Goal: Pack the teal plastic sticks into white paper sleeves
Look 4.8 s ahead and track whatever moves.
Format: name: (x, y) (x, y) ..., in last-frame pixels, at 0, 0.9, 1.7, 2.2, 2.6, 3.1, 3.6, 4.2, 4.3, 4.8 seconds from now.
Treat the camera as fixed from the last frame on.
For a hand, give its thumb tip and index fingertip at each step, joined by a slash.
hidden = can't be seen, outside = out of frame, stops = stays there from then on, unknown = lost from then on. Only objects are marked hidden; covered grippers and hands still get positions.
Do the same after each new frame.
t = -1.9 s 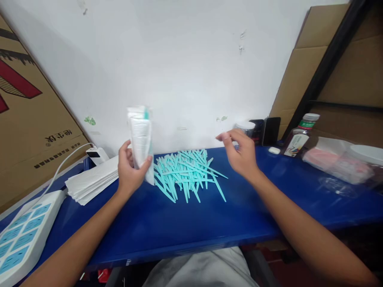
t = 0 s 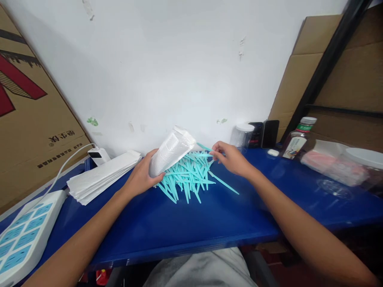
bunch of white paper sleeves: (172, 152) (186, 167) (125, 148) (138, 149) (150, 149) (152, 150) (155, 150) (175, 158) (178, 159) (179, 156)
teal plastic stick: (225, 183) (225, 183) (225, 183) (227, 175) hidden hidden hidden hidden hidden hidden
small bunch of teal plastic sticks: (206, 151) (207, 158) (105, 130) hidden hidden hidden hidden hidden hidden hidden
small bunch of teal plastic sticks: hidden hidden hidden hidden hidden (189, 173) (193, 167) (204, 151) (203, 155) (201, 151)
left hand: (165, 173)/(159, 150) (168, 181)/(175, 162) (144, 154)/(128, 151) (155, 160)/(138, 152) (160, 164)/(146, 154) (161, 165)/(147, 154) (162, 167)/(151, 154) (168, 174)/(163, 155) stops
right hand: (210, 152)/(213, 155) (204, 159)/(202, 150) (214, 168)/(218, 168) (223, 176)/(228, 176) (196, 161)/(197, 161) (191, 175)/(196, 176) (200, 166)/(202, 169) (209, 152)/(207, 157) (207, 156)/(206, 160) (207, 153)/(200, 146)

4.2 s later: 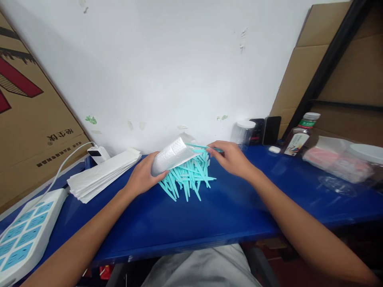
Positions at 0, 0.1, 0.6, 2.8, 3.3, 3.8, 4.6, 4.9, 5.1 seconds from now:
bunch of white paper sleeves: (174, 156) (178, 157) (178, 154) (236, 151) stops
bunch of white paper sleeves: hidden hidden hidden (122, 161) (150, 151) (161, 158) (167, 166) (166, 168) (163, 167)
loose white paper sleeve: hidden hidden hidden hidden hidden (177, 162) (182, 176) (180, 176) (177, 175)
left hand: (167, 171)/(162, 153) (168, 173)/(165, 155) (168, 171)/(164, 156) (125, 165)/(116, 153) (146, 164)/(142, 145) (159, 169)/(156, 148) (159, 176)/(164, 155) (162, 183)/(163, 158) (159, 182)/(160, 157)
right hand: (209, 149)/(207, 154) (207, 153)/(206, 157) (207, 151)/(200, 143) (209, 160)/(211, 164) (204, 161)/(209, 167) (195, 176)/(200, 171) (209, 163)/(214, 167) (213, 151)/(215, 158) (215, 156)/(219, 163)

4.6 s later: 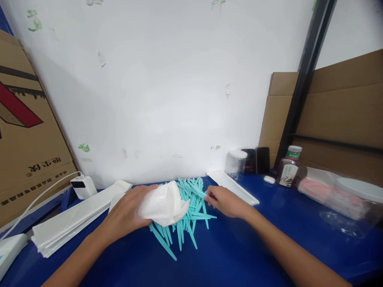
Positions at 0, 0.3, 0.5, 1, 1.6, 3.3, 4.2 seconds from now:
bunch of white paper sleeves: (160, 202) (159, 203) (156, 203) (154, 195) (162, 198) hidden (163, 190)
loose white paper sleeve: (176, 214) (173, 214) (171, 213) (164, 215) (165, 222) stops
small bunch of teal plastic sticks: (200, 194) (204, 187) (205, 191) (210, 172) (191, 192) hidden hidden
small bunch of teal plastic sticks: hidden hidden hidden hidden hidden (194, 217) (207, 182)
left hand: (150, 214)/(158, 189) (152, 225)/(157, 191) (150, 222)/(153, 190) (153, 212)/(152, 186) (159, 212)/(159, 190) unknown
right hand: (206, 197)/(212, 202) (210, 184)/(213, 192) (212, 189)/(216, 198) (217, 173)/(219, 181) (204, 190)/(207, 199) (197, 221)/(201, 216) (215, 181)/(218, 188)

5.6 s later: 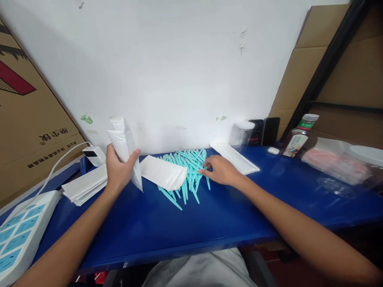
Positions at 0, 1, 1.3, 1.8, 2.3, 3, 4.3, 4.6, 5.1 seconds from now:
bunch of white paper sleeves: (125, 151) (167, 159) (170, 162) (174, 165) (168, 153) (139, 150) (173, 166) stops
small bunch of teal plastic sticks: hidden (210, 153) (211, 140) (197, 161) hidden hidden hidden hidden hidden
small bunch of teal plastic sticks: hidden hidden hidden hidden hidden hidden (211, 145) (198, 158) (196, 163)
left hand: (139, 150)/(125, 146) (161, 175)/(160, 156) (162, 177)/(163, 158) (164, 180)/(167, 159) (164, 171)/(158, 152) (151, 158)/(136, 148) (167, 181)/(165, 163) stops
right hand: (200, 170)/(206, 169) (216, 148)/(217, 154) (218, 139)/(219, 145) (202, 159)/(196, 160) (205, 151)/(199, 149) (207, 165)/(214, 170) (218, 148)/(220, 155) (206, 158)/(211, 165) (202, 160)/(207, 170)

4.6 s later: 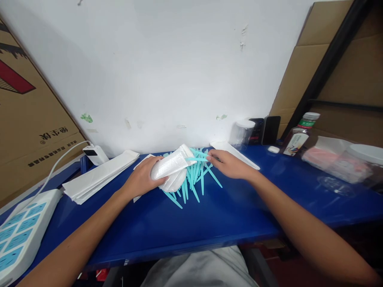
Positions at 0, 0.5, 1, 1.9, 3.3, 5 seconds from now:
bunch of white paper sleeves: (172, 163) (174, 165) (179, 171) (148, 151) (175, 164) (109, 146)
small bunch of teal plastic sticks: hidden hidden hidden (212, 172) (201, 158) hidden
left hand: (168, 177)/(164, 159) (168, 178)/(166, 160) (172, 182)/(176, 164) (153, 160)/(141, 151) (167, 178)/(166, 159) (122, 144)/(113, 141)
right hand: (207, 156)/(212, 164) (203, 159)/(208, 169) (196, 165)/(190, 166) (210, 170)/(218, 175) (205, 158)/(210, 164) (208, 152)/(205, 152)

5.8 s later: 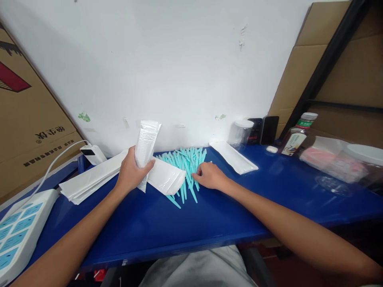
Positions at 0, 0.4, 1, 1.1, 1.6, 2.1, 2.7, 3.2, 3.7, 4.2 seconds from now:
bunch of white paper sleeves: (145, 150) (147, 150) (174, 161) (173, 160) (178, 166) (177, 170) (126, 149) (145, 149) (152, 149) (171, 156)
small bunch of teal plastic sticks: hidden (199, 165) (200, 149) (200, 149) (200, 162) hidden hidden hidden hidden hidden
small bunch of teal plastic sticks: hidden hidden hidden hidden hidden hidden hidden (205, 168) (213, 156) (203, 137)
left hand: (155, 160)/(141, 148) (155, 161)/(143, 148) (166, 177)/(162, 154) (165, 176)/(162, 153) (166, 181)/(170, 159) (169, 183)/(173, 163) (139, 151)/(123, 146) (153, 158)/(140, 147) (157, 162)/(147, 147) (164, 172)/(161, 155)
right hand: (194, 176)/(202, 181) (201, 169)/(210, 172) (206, 150)/(213, 159) (207, 150)/(213, 159) (201, 161)/(204, 164) (193, 167)/(189, 172) (196, 167)/(203, 171) (198, 171)/(206, 176) (211, 153)/(216, 158) (210, 144)/(218, 153)

